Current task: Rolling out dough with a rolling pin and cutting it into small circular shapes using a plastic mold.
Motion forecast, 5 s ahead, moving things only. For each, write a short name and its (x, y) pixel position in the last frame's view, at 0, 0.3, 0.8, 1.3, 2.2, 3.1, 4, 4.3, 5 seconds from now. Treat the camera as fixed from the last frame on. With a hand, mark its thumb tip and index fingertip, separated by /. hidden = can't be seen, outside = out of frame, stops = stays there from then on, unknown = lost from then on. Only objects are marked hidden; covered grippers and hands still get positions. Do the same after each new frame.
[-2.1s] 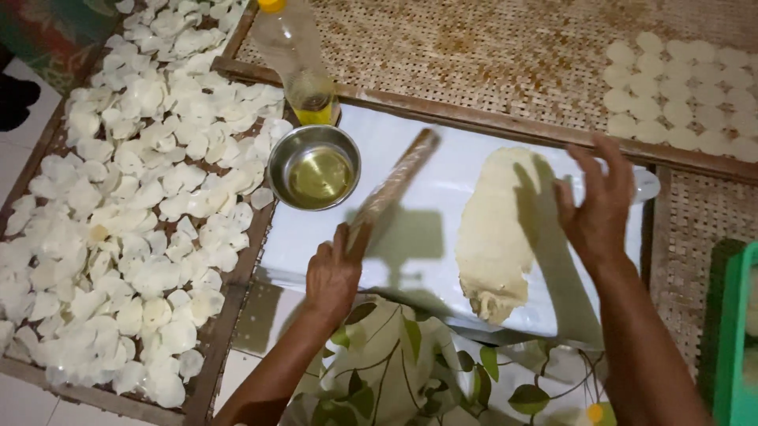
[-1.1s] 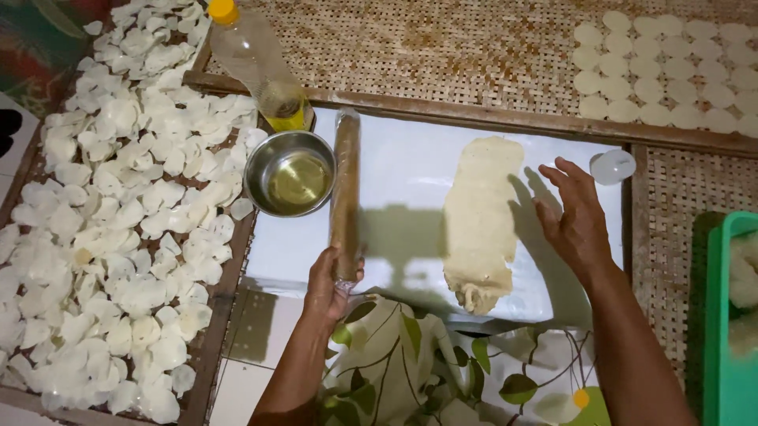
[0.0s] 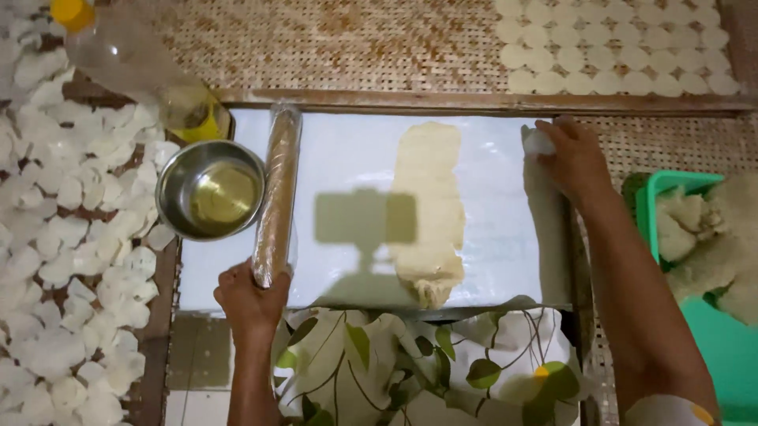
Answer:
plastic-wrapped wooden rolling pin: (277, 195) (275, 195) (259, 189) stops
small round plastic mold: (540, 142) (528, 153) (405, 145) (392, 141) (403, 141) (442, 135) (428, 143) stops
left hand: (286, 274)/(259, 263) (288, 264)/(252, 261) (274, 182)/(250, 151) (292, 133)/(270, 106) (309, 156)/(299, 126) (304, 161)/(294, 131) (314, 162)/(299, 131) (316, 161)/(304, 132) (323, 163)/(312, 133)
right hand: (543, 159)/(540, 124) (532, 167)/(530, 137) (423, 162)/(399, 128) (407, 155)/(386, 124) (414, 158)/(403, 125) (458, 150)/(435, 118) (445, 156)/(416, 131) stops

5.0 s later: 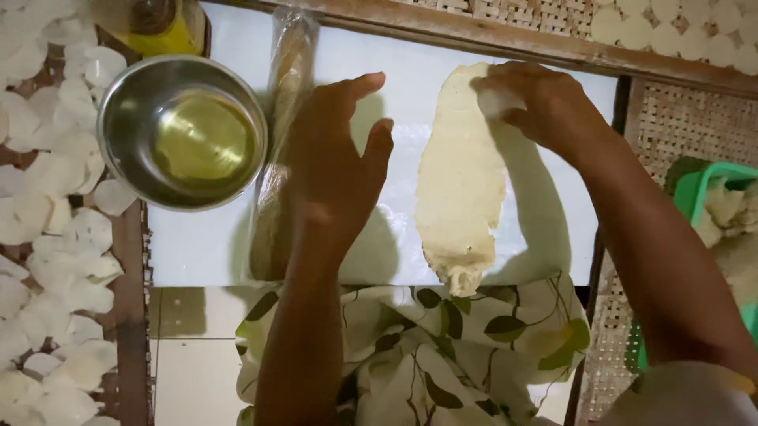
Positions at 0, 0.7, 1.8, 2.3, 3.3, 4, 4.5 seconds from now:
small round plastic mold: (495, 101) (473, 123) (446, 128) (451, 122) (495, 134) (487, 133) (488, 130)
left hand: (384, 130)/(374, 81) (336, 145)/(347, 76) (344, 154)/(359, 90) (348, 158)/(371, 86) (360, 153)/(371, 89) (361, 152)/(376, 90) (364, 154)/(377, 93)
right hand: (512, 123)/(478, 81) (485, 148)/(474, 96) (458, 150)/(450, 101) (449, 147)/(464, 105) (499, 162)/(500, 105) (507, 148)/(488, 108) (492, 155)/(498, 106)

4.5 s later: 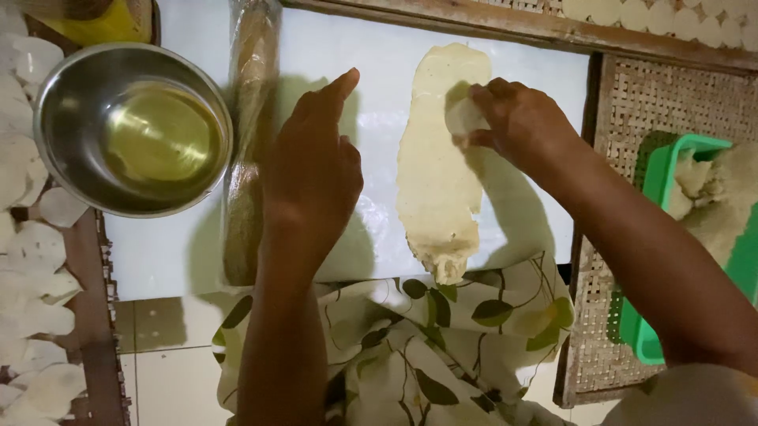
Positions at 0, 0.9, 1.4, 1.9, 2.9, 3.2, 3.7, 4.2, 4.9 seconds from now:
small round plastic mold: (464, 116) (486, 142) (423, 160) (413, 160) (474, 120) (515, 140) (461, 161) stops
left hand: (337, 148)/(346, 81) (320, 150)/(328, 83) (322, 147)/(323, 82) (326, 148)/(325, 87) (327, 158)/(355, 93) (331, 156)/(350, 92) (329, 153)/(347, 93) (335, 157)/(349, 94) (339, 165)/(357, 100)
right hand: (469, 141)/(473, 90) (496, 169)/(497, 107) (438, 185)/(424, 134) (428, 183)/(414, 137) (479, 147)/(485, 97) (523, 168)/(527, 114) (474, 185)/(465, 135) (464, 180)/(472, 134) (461, 178)/(477, 141)

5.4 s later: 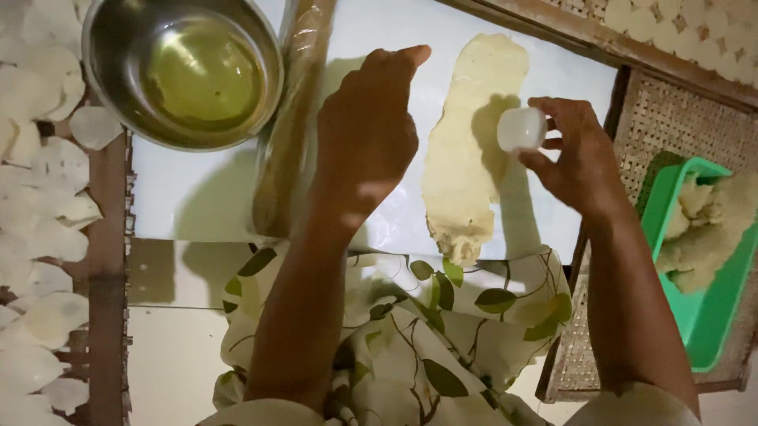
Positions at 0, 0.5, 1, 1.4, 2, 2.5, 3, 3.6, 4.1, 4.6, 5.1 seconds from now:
small round plastic mold: (521, 129) (446, 171) (442, 169) (442, 167) (446, 169) (561, 160) (486, 176) (479, 176) (480, 173) (496, 178) (573, 152)
left hand: (388, 112)/(421, 54) (386, 108)/(410, 49) (385, 113)/(411, 50) (386, 111)/(415, 54) (394, 117)/(431, 64) (399, 118)/(433, 61) (401, 120)/(437, 59) (399, 122)/(433, 59) (401, 128)/(437, 62) (402, 136)/(436, 88) (417, 127)/(461, 74)
right hand: (522, 158)/(537, 99) (451, 197)/(449, 142) (454, 201)/(435, 143) (448, 189)/(445, 147) (448, 192)/(453, 143) (568, 190)/(582, 136) (492, 203)/(497, 153) (492, 201)/(487, 155) (488, 198)/(486, 156) (493, 199)/(509, 160) (595, 108)/(590, 83)

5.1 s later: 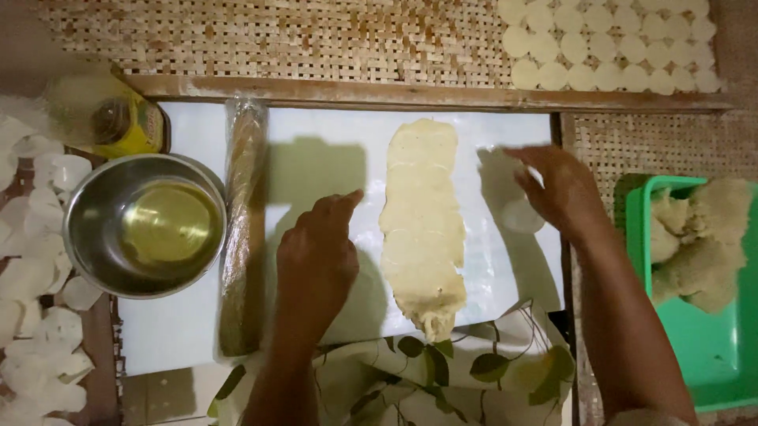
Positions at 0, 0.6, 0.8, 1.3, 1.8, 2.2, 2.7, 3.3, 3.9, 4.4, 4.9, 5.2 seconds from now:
small dough disc: hidden hidden hidden (429, 151) (429, 151) (429, 151) (429, 151) (429, 151) (424, 133) (486, 136) (452, 220) (455, 218)
thin dough scrap: (426, 123) (418, 124) (407, 128) (306, 218) (339, 219) (341, 212) stops
left hand: (339, 242)/(361, 193) (337, 239)/(359, 198) (337, 236)/(358, 199) (276, 229)/(288, 168) (294, 225)/(319, 179) (300, 237)/(311, 184) (313, 224)/(335, 184) (323, 225)/(342, 182) (328, 226)/(348, 181) (386, 246)/(417, 206) (432, 235)/(438, 223) (423, 242)/(426, 231)
right hand: (518, 172)/(507, 151) (426, 129)/(425, 121) (433, 121)/(435, 119) (328, 232)/(319, 222) (333, 263)/(334, 264) (440, 139)/(436, 138) (463, 125)/(469, 130) (435, 133)/(423, 137) (436, 143)/(434, 146) (503, 136)/(492, 126) (479, 212)/(460, 203) (480, 207)/(464, 201)

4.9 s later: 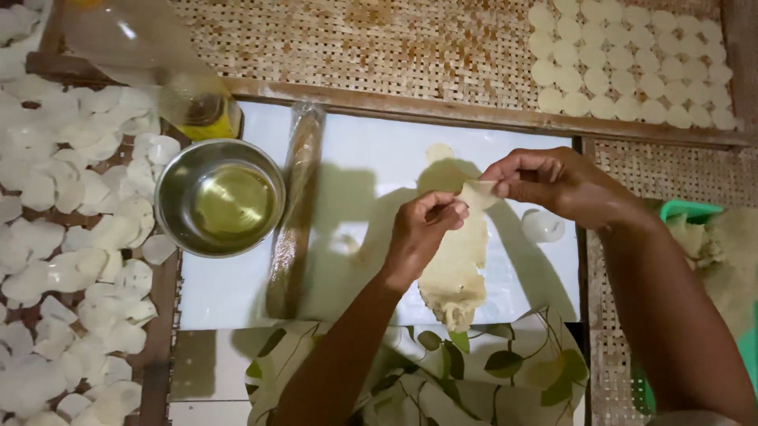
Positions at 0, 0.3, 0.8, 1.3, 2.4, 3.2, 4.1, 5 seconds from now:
small dough disc: (478, 195) (481, 192) (479, 198) (475, 194) (426, 194) (441, 221) (426, 216) (515, 97)
left hand: (460, 210)/(464, 204) (451, 214)/(455, 207) (458, 213)/(457, 211) (365, 212)/(362, 207) (410, 191)/(410, 158) (436, 214)/(443, 173) (408, 175)/(429, 200) (401, 187)/(408, 169)
right hand: (502, 191)/(486, 184) (503, 186)/(489, 181) (500, 193)/(485, 189) (495, 199)/(481, 185) (451, 232)/(431, 211) (457, 212)/(449, 203) (444, 196)/(421, 183) (534, 85)/(522, 82)

